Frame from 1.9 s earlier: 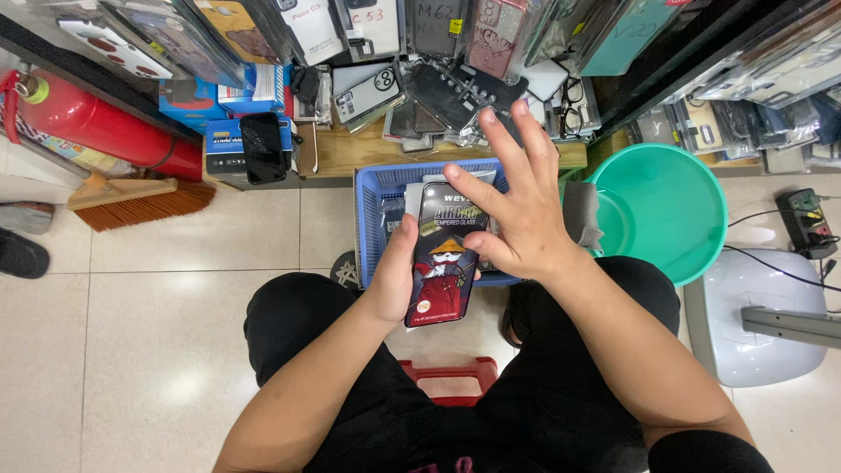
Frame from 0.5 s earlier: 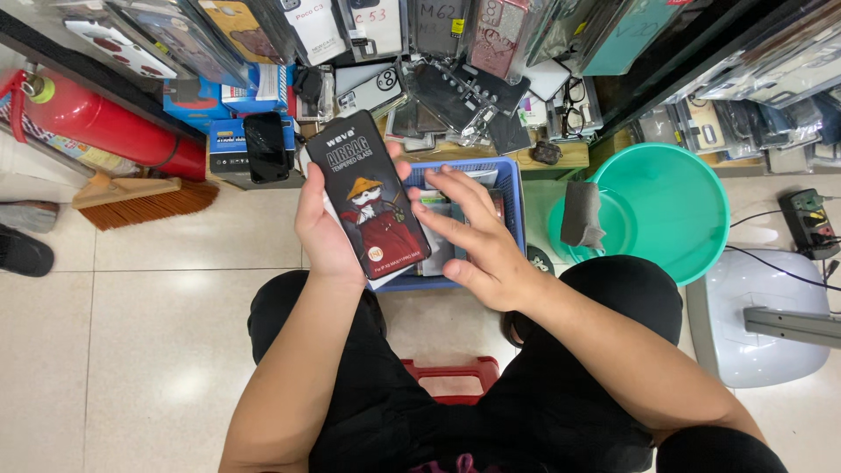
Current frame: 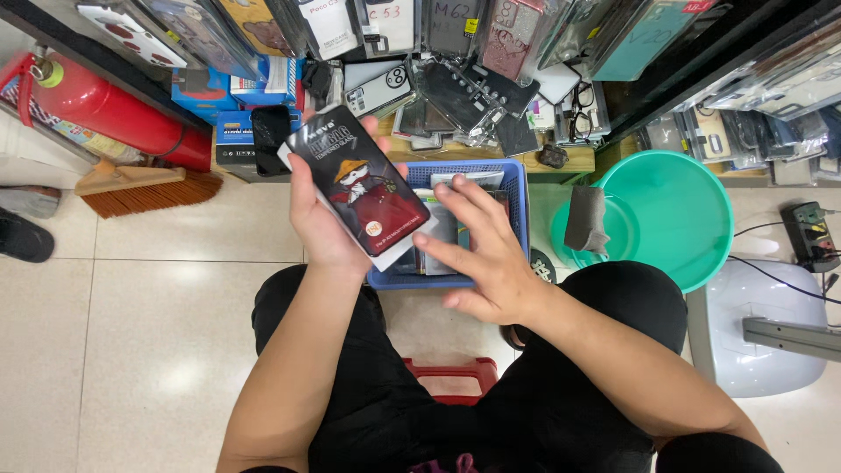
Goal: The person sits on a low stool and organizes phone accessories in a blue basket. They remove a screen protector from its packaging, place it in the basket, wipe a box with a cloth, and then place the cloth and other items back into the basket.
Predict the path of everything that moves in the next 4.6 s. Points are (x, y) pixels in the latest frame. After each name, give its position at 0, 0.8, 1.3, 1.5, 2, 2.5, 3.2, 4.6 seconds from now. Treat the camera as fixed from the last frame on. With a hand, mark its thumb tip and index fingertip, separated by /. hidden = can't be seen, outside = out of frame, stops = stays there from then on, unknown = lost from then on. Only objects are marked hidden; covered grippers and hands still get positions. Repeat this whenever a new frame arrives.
printed tempered glass screen protector: (360, 181) (383, 207) (404, 209) (409, 211) (447, 234) (480, 242) (520, 205) (505, 206)
white translucent protector sleeve: (363, 204) (383, 229) (387, 233) (384, 232) (421, 239) (454, 237) (411, 215) (433, 221)
left hand: (291, 156)/(326, 117) (313, 168)/(357, 123) (338, 169)/(369, 131) (356, 172)/(378, 133) (424, 199)/(433, 143) (502, 264)/(472, 163) (408, 182)/(405, 140) (460, 209)/(438, 167)
right hand: (447, 310)/(414, 239) (476, 342)/(443, 277) (452, 353)/(416, 294) (451, 358)/(414, 303) (483, 304)/(433, 254) (504, 233)/(481, 171) (564, 154)/(491, 146) (546, 164)/(530, 123)

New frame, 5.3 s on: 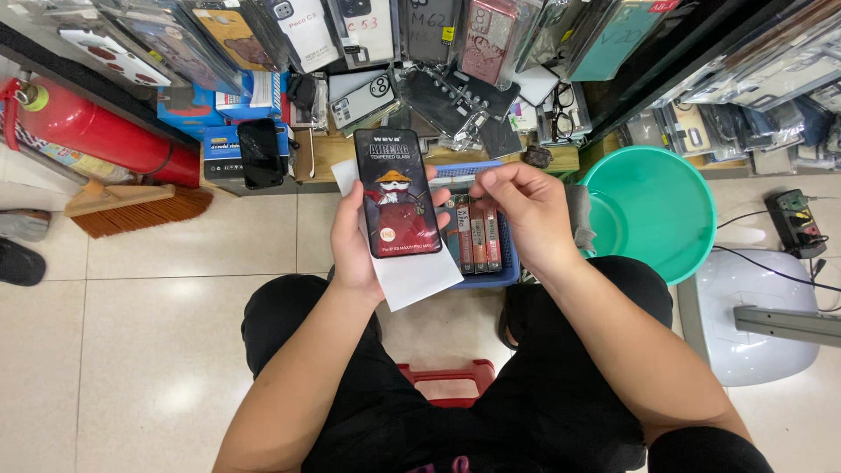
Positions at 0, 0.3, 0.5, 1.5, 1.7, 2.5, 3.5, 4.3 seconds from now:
printed tempered glass screen protector: (397, 192) (398, 192) (402, 196) (483, 197) (541, 170) (504, 180) (429, 231) (438, 242)
white translucent protector sleeve: (405, 256) (403, 263) (405, 269) (455, 215) (445, 198) (434, 208) (428, 229) (438, 242)
left hand: (361, 181)/(415, 165) (365, 188)/(416, 156) (368, 195)/(420, 163) (453, 220)/(475, 188) (428, 207)/(443, 192) (440, 214)/(449, 200) (415, 189)/(418, 196) (427, 205)/(422, 220)
right hand: (483, 176)/(479, 180) (471, 189)/(476, 186) (470, 193)/(478, 188) (479, 199)/(495, 137) (610, 144)/(588, 104) (530, 171)/(560, 120) (436, 252)/(428, 234) (419, 293)/(410, 279)

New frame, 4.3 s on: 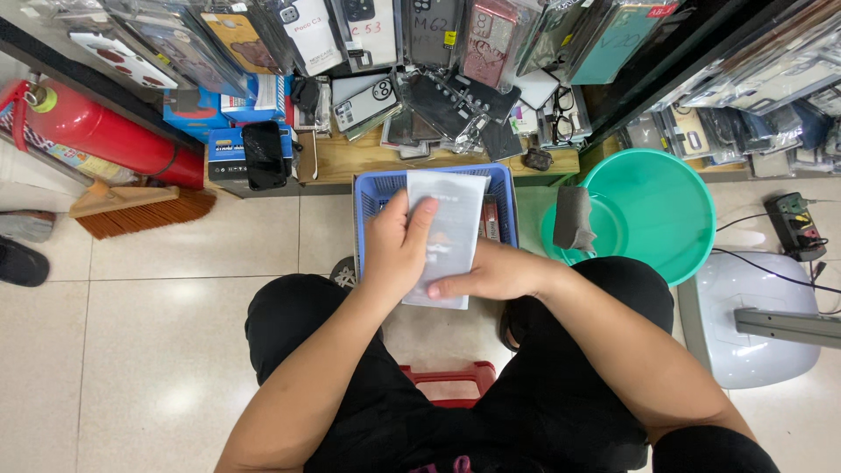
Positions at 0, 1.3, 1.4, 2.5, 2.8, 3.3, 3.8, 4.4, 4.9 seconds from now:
white translucent protector sleeve: (440, 239) (415, 204) (413, 222) (431, 243) stops
left hand: (430, 203)/(425, 218) (408, 172)/(394, 193) (411, 201)/(403, 212) (426, 244)/(414, 242) (431, 247)/(423, 249) (432, 244)/(423, 250) (439, 247)/(430, 249) (438, 238)/(429, 245) (428, 243)/(425, 244)
right hand: (422, 287)/(412, 275) (509, 166)/(498, 179) (502, 167)/(493, 181) (475, 202)/(468, 204) (475, 205)/(469, 206) (471, 211)/(466, 210) stops

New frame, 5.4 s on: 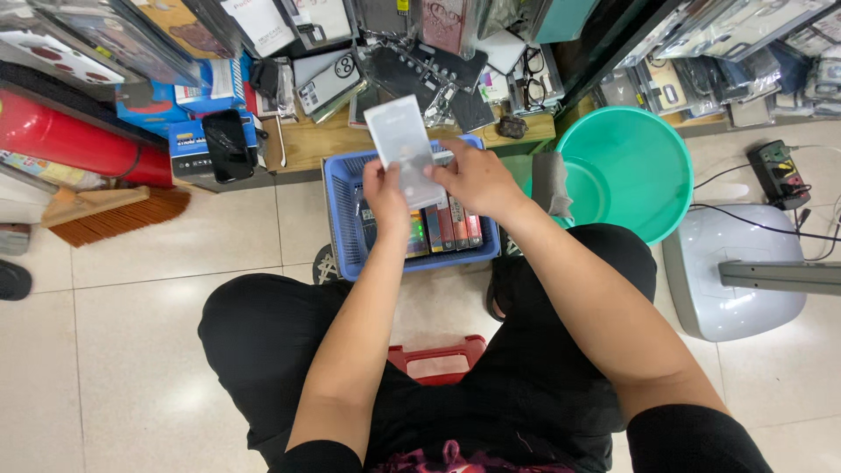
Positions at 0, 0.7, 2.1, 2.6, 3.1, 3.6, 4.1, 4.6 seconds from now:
white translucent protector sleeve: (406, 151) (389, 138) (373, 194) (395, 186) (463, 113) (484, 95) (464, 126) (498, 53)
screen protector in white sleeve: (402, 154) (341, 132) (371, 193) (400, 185) (469, 115) (484, 96) (465, 126) (500, 57)
blue Airbag screen protector box: (415, 233) (415, 233) hidden hidden (404, 217) (400, 181) (405, 167) (379, 134)
left hand: (398, 164)/(396, 162) (363, 142)/(360, 130) (342, 184)/(401, 147) (366, 160)/(443, 160) (407, 241)/(380, 230) (404, 204)/(386, 198) (391, 221)/(380, 189) (345, 124)/(331, 76)
right hand: (433, 170)/(438, 151) (401, 173)/(392, 176) (395, 225)/(399, 251) (385, 222)/(389, 237) (435, 155)/(432, 168) (456, 131)/(452, 150) (437, 158)/(433, 160) (454, 98)/(446, 95)

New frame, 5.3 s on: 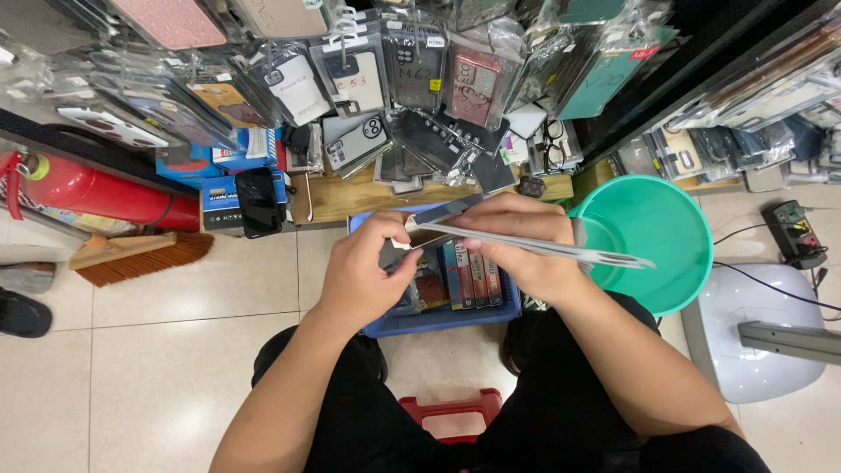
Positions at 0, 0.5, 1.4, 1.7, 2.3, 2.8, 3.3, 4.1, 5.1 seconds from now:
white translucent protector sleeve: (532, 244) (540, 231) (488, 253) (485, 247) (469, 255) (443, 239) hidden hidden hidden
screen protector in white sleeve: (532, 247) (540, 231) (488, 253) (485, 247) (469, 255) hidden hidden hidden hidden
blue Airbag screen protector box: (423, 234) (426, 246) (425, 238) (433, 233) (420, 229) (439, 231) (443, 271) (440, 299) (439, 311)
left hand: (413, 251)/(401, 240) (415, 261)/(412, 247) (416, 253)/(418, 223) (410, 245)/(419, 232) (409, 244)/(428, 246) (406, 249)/(396, 228) (415, 245)/(407, 216) (409, 254)/(415, 240) (394, 263)/(430, 269)
right hand: (462, 237)/(458, 226) (479, 235)/(464, 227) (461, 245)/(466, 239) (463, 244)/(462, 234) (463, 244)/(462, 236) (470, 236)/(468, 219) (475, 228)/(475, 208) (467, 240)/(459, 223) (462, 275)/(458, 263)

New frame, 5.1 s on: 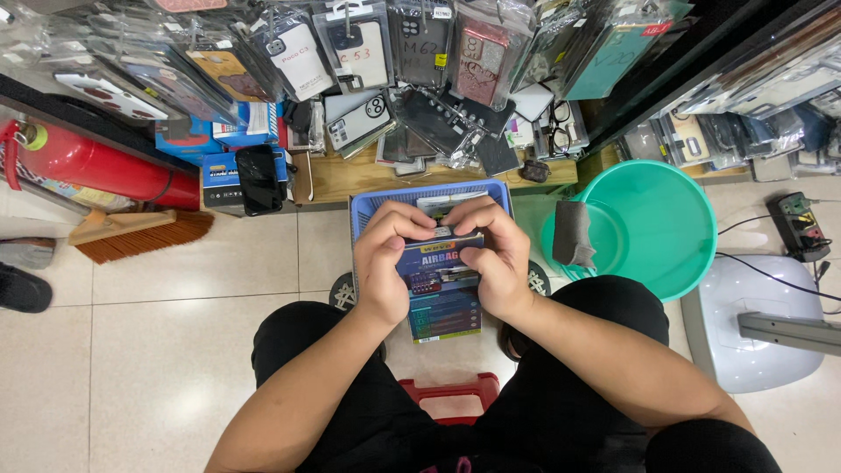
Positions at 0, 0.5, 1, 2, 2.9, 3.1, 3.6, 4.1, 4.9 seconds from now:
blue Airbag screen protector box: (442, 282) (439, 242) (394, 202) (397, 279) (376, 236) (362, 196) (349, 203) (374, 238) (353, 279)
blue plastic basket: (432, 246) (432, 246) (432, 246) (438, 251) (438, 233) (446, 204) (468, 167) (465, 173) (447, 199)
left hand: (397, 231)/(433, 240) (425, 211)/(422, 178) (421, 199)/(357, 141) (412, 264)/(365, 245) (382, 214)/(335, 192) (374, 168)/(326, 137) (361, 185)/(310, 147) (380, 227)/(372, 185) (387, 273)/(375, 241)
right hand: (466, 248)/(461, 236) (461, 202)/(458, 188) (472, 162)/(476, 139) (499, 245)/(514, 238) (510, 226)/(521, 225) (523, 212)/(530, 210) (540, 192)/(546, 199) (529, 191)/(563, 175) (490, 260)/(505, 252)

